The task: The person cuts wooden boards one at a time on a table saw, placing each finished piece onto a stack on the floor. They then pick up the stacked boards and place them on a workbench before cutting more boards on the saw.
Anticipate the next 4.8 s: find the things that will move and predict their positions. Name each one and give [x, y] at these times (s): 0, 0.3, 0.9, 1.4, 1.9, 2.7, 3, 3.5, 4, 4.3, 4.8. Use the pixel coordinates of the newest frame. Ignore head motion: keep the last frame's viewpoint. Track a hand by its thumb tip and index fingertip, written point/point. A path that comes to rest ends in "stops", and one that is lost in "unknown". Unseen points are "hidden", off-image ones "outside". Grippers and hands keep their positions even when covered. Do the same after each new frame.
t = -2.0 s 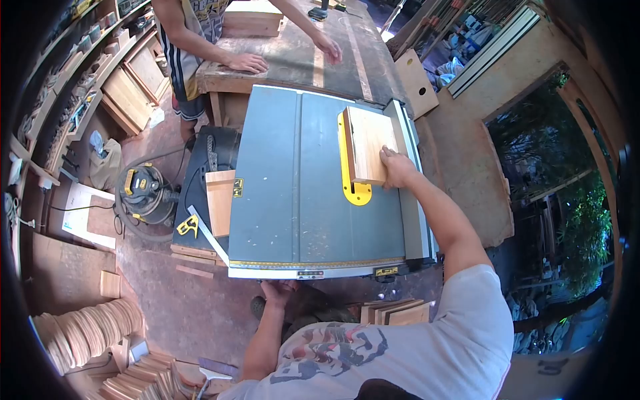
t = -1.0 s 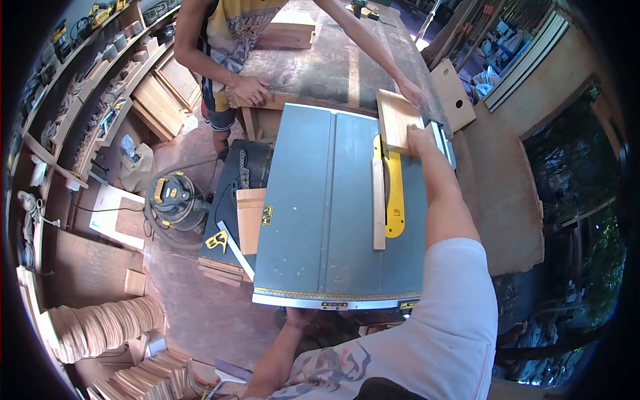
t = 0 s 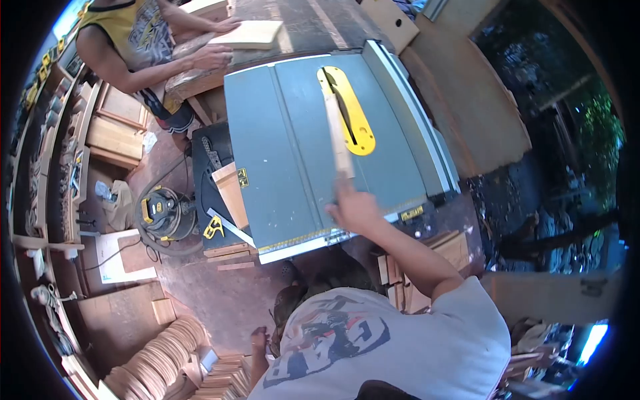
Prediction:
knotty wooden board: [450, 252] [450, 252] [450, 252] [458, 258] [447, 262] [409, 203] [403, 191] [400, 189] [401, 190] [402, 190] [398, 182]
thin pale wood strip: [339, 140] [290, 227] [287, 248] [282, 269] hidden hidden [241, 322] stops
left hand: [264, 327]/[264, 326] [239, 311]/[241, 311] [278, 275]/[293, 268] [291, 287]/[290, 279] [377, 300]/[353, 282] [399, 243]/[377, 203] [394, 230]/[377, 196] [296, 240]/[309, 233] [292, 240]/[306, 232] [289, 238]/[303, 231] [289, 243]/[306, 238]
right hand: [330, 210]/[339, 181] [297, 289]/[292, 275] [435, 279]/[429, 277] [453, 277]/[448, 275] [462, 306]/[454, 288] [428, 249]/[450, 227] [426, 232]/[419, 199] [427, 232]/[420, 197] [425, 236]/[421, 197] [424, 232]/[419, 195] [424, 225]/[418, 188]

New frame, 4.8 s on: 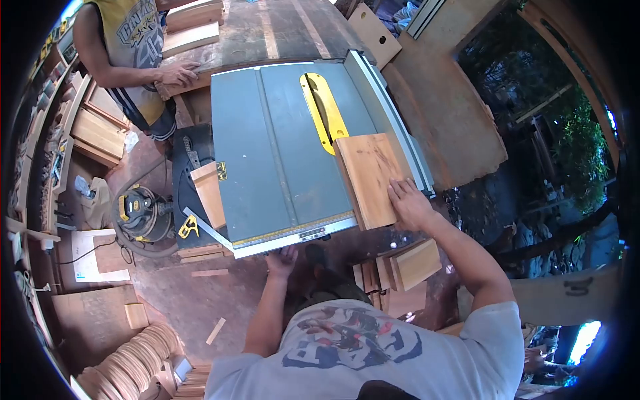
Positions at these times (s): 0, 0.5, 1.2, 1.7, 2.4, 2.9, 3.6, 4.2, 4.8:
knotty wooden board: [373, 179] [366, 164] [359, 145] [353, 127] [342, 103] [330, 77] [195, 31] stops
yellowish wooden board: [417, 264] [417, 264] [417, 264] [417, 264] [417, 264] [417, 264] [417, 264] [414, 262] [427, 283]
thin dark wood strip: hidden hidden hidden hidden hidden [321, 111] [406, 83] hidden hidden
left hand: [264, 244]/[280, 240] [258, 245]/[277, 242] [261, 248]/[283, 243] [258, 246]/[279, 239] [256, 245]/[277, 236] [245, 274]/[263, 271] [238, 305]/[239, 304] [276, 315]/[269, 310] [344, 343]/[333, 327]
right hand: [399, 224]/[393, 186] [395, 208]/[386, 169] [386, 187]/[378, 149] [380, 169]/[371, 132] [368, 138]/[359, 106] [353, 106]/[346, 80] [422, 101]/[420, 91] [407, 276]/[401, 281] [438, 323]/[429, 312]

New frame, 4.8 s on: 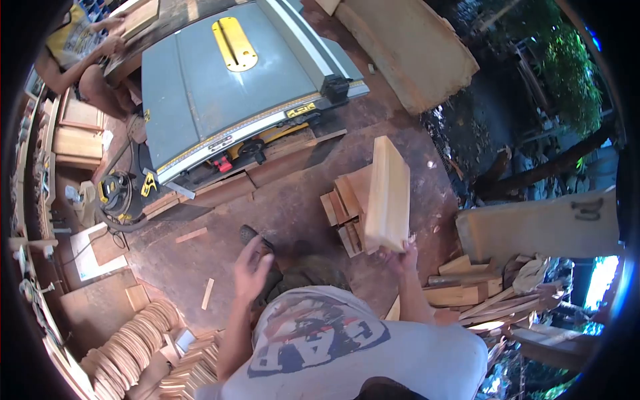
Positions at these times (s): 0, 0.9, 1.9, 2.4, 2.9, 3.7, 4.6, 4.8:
yellowish wooden board: [388, 195] [235, 177] [275, 88] [266, 73] [254, 60] [248, 46] [242, 31] [239, 28]
left hand: [268, 261]/[256, 243] [239, 204]/[223, 158] [285, 152]/[257, 112] [270, 130]/[244, 95] [260, 111]/[236, 82] [239, 176]/[238, 169] [209, 167]/[218, 161] [210, 168]/[217, 163]
right hand: [403, 239]/[391, 228] [245, 178]/[251, 135] [309, 132]/[296, 106] [304, 110]/[287, 83] [295, 93]/[279, 67] [281, 70]/[267, 49] [270, 52]/[258, 33] [267, 48]/[256, 29]

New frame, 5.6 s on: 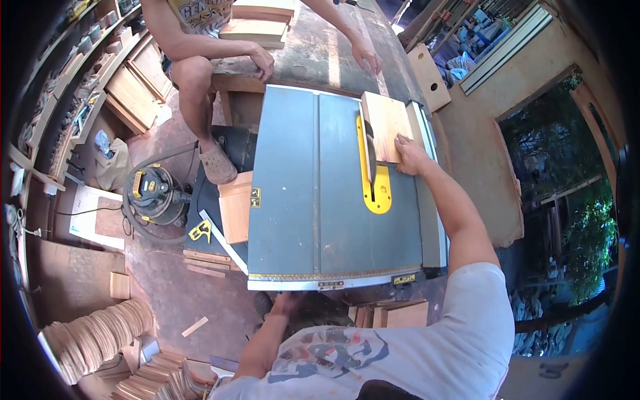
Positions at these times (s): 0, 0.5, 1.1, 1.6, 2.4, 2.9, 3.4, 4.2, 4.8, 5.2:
yellowish wooden board: [387, 127] [375, 87] [261, 23] stops
reddish wooden board: [407, 315] [407, 315] [407, 315] [407, 315] [407, 321] [417, 352] [417, 355] [469, 338] [469, 300] [412, 294]
left hand: [288, 273]/[297, 268] [243, 337]/[242, 333] [234, 333]/[233, 325] [251, 194]/[262, 177] outside/[187, 396] [258, 384]/[245, 373] [380, 374]/[378, 346] [417, 234]/[412, 207] [426, 338]/[424, 297] [393, 346]/[382, 297]
right hand: [399, 167]/[399, 136] [394, 99]/[393, 98] [243, 190]/[257, 177] [350, 357]/[350, 349] [387, 327]/[381, 325] [406, 366]/[402, 361] [417, 365]/[409, 350] [456, 377]/[457, 355] [460, 328]/[453, 307] [427, 313]/[412, 301]

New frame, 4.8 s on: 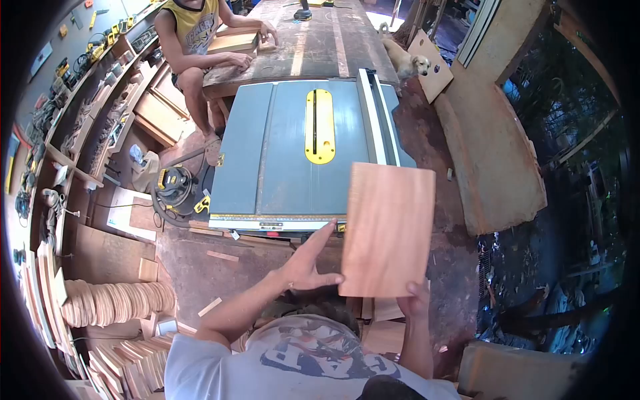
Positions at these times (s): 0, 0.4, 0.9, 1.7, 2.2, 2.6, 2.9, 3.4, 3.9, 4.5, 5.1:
reddish wooden board: [388, 230] [330, 224] [338, 207] [338, 187] [343, 190] [339, 204] [339, 201] [341, 201] [339, 198] [339, 197] [339, 185]
left hand: [341, 279]/[332, 224] [313, 288]/[294, 225] [321, 259]/[307, 208] [308, 251]/[302, 207] [325, 255]/[309, 209] [322, 263]/[308, 221] [294, 261]/[284, 234] [247, 229]/[262, 234] [246, 228]/[266, 235] stops
right hand: [410, 285]/[406, 259] [366, 261]/[356, 249] [362, 254]/[369, 243] [353, 233]/[349, 194] [356, 225]/[352, 199] [356, 236]/[351, 207] [358, 246]/[349, 200] [357, 248]/[349, 200] [357, 245]/[348, 196] [357, 242]/[349, 195] [355, 235]/[346, 185]

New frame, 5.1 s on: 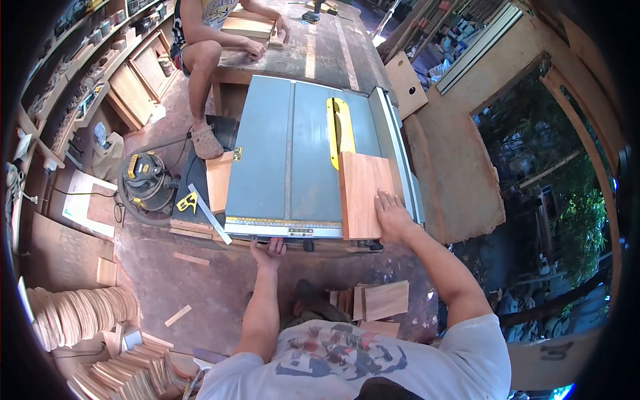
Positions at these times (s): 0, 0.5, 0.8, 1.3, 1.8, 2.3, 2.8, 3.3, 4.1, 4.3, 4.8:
reddish wooden board: [367, 195] [368, 193] [367, 182] [364, 162] [362, 146] [360, 130] [357, 110] [341, 85] [302, 67] stops
thin reddish wood strip: hidden hidden hidden hidden hidden hidden [335, 116] [335, 116] [335, 116] [263, 142] [154, 323]
left hand: [254, 238]/[272, 240] [258, 240]/[270, 241] [247, 249]/[256, 250] [248, 241]/[264, 247] [249, 242]/[269, 237] [253, 241]/[263, 236] [250, 240]/[262, 239] [222, 338]/[219, 343] [226, 329]/[218, 327] [219, 325]/[212, 325] [189, 318]/[181, 315]
right hand: [384, 241]/[380, 196] [385, 236]/[379, 192] [383, 225]/[377, 180] [380, 202]/[374, 159] [376, 178]/[370, 138] [373, 159]/[366, 122] [369, 133]/[363, 102] [358, 90]/[356, 88] [243, 101]/[246, 94] [232, 153]/[245, 131] [191, 318]/[188, 303]

